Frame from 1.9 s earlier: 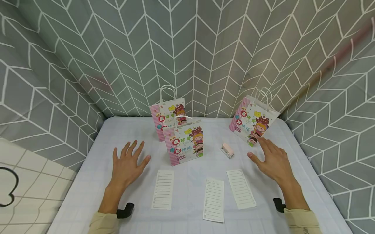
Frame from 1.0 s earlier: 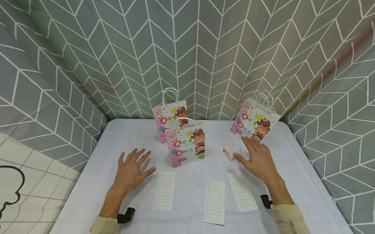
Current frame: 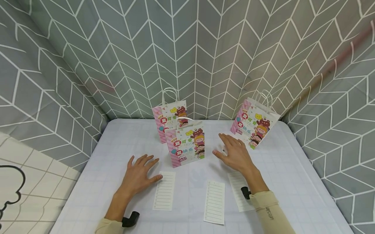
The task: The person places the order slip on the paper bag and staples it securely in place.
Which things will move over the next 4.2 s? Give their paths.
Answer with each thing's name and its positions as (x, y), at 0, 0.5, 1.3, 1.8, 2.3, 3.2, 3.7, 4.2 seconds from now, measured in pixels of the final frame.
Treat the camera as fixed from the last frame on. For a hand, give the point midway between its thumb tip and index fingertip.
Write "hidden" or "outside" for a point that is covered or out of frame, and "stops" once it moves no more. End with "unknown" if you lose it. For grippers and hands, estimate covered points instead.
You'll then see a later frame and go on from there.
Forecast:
left hand: (158, 170) (159, 172) (162, 177) (162, 179) stops
right hand: (216, 144) (211, 143) (205, 141) (201, 141) (199, 142) (198, 142) (196, 145) (197, 146)

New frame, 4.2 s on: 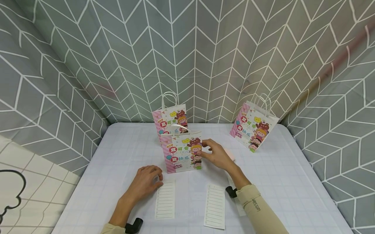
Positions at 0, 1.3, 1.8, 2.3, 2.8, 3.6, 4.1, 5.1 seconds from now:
white lined order slip: (166, 198) (170, 193) (177, 182) (182, 170) (184, 164) (185, 162) (184, 159) (183, 157)
left hand: (160, 185) (165, 178) (168, 173) (170, 169) (172, 162) (172, 154) (173, 150) (172, 144)

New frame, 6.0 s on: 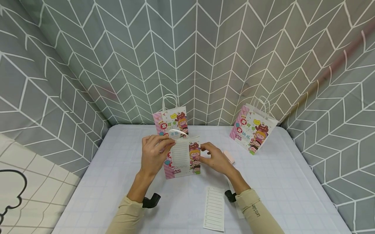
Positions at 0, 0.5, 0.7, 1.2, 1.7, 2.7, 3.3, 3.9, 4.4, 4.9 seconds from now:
right hand: (195, 154) (190, 139) (187, 141) (187, 142) (187, 142) (188, 141) (200, 142) (220, 149) (228, 154) (228, 157)

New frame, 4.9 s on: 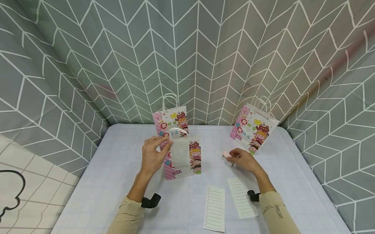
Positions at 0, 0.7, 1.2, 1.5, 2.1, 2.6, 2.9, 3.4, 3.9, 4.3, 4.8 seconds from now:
small pink and white stapler: (228, 158) (226, 158) (227, 157) (224, 154) (218, 150) (214, 145) (215, 141) (215, 137) (213, 134) (212, 132) (210, 130)
right hand: (228, 157) (226, 160) (224, 159) (222, 155) (215, 151) (212, 146) (213, 143) (213, 138) (213, 134) (213, 132) (209, 129)

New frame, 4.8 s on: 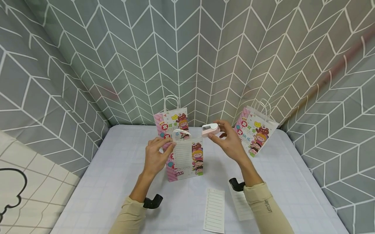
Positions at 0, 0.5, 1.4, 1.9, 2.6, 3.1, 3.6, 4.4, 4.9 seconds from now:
small pink and white stapler: (211, 130) (201, 127) (194, 129) (190, 131) (186, 134) (184, 136) stops
right hand: (210, 130) (201, 126) (192, 126) (188, 129) (182, 134) (179, 136) (177, 138) (181, 138) (181, 139)

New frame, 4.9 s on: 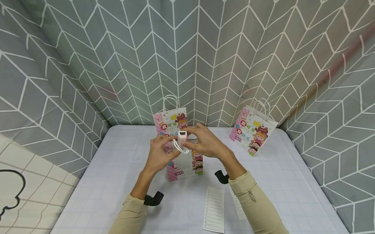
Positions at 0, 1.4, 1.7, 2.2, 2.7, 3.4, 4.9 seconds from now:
small pink and white stapler: (182, 138) (183, 142) (182, 142) (182, 142) (183, 142) (184, 142) (202, 128)
left hand: (178, 145) (179, 147) (179, 147) (180, 148) (181, 149) (180, 147) (172, 155)
right hand: (180, 138) (181, 143) (181, 144) (181, 144) (182, 144) (182, 144) (200, 130)

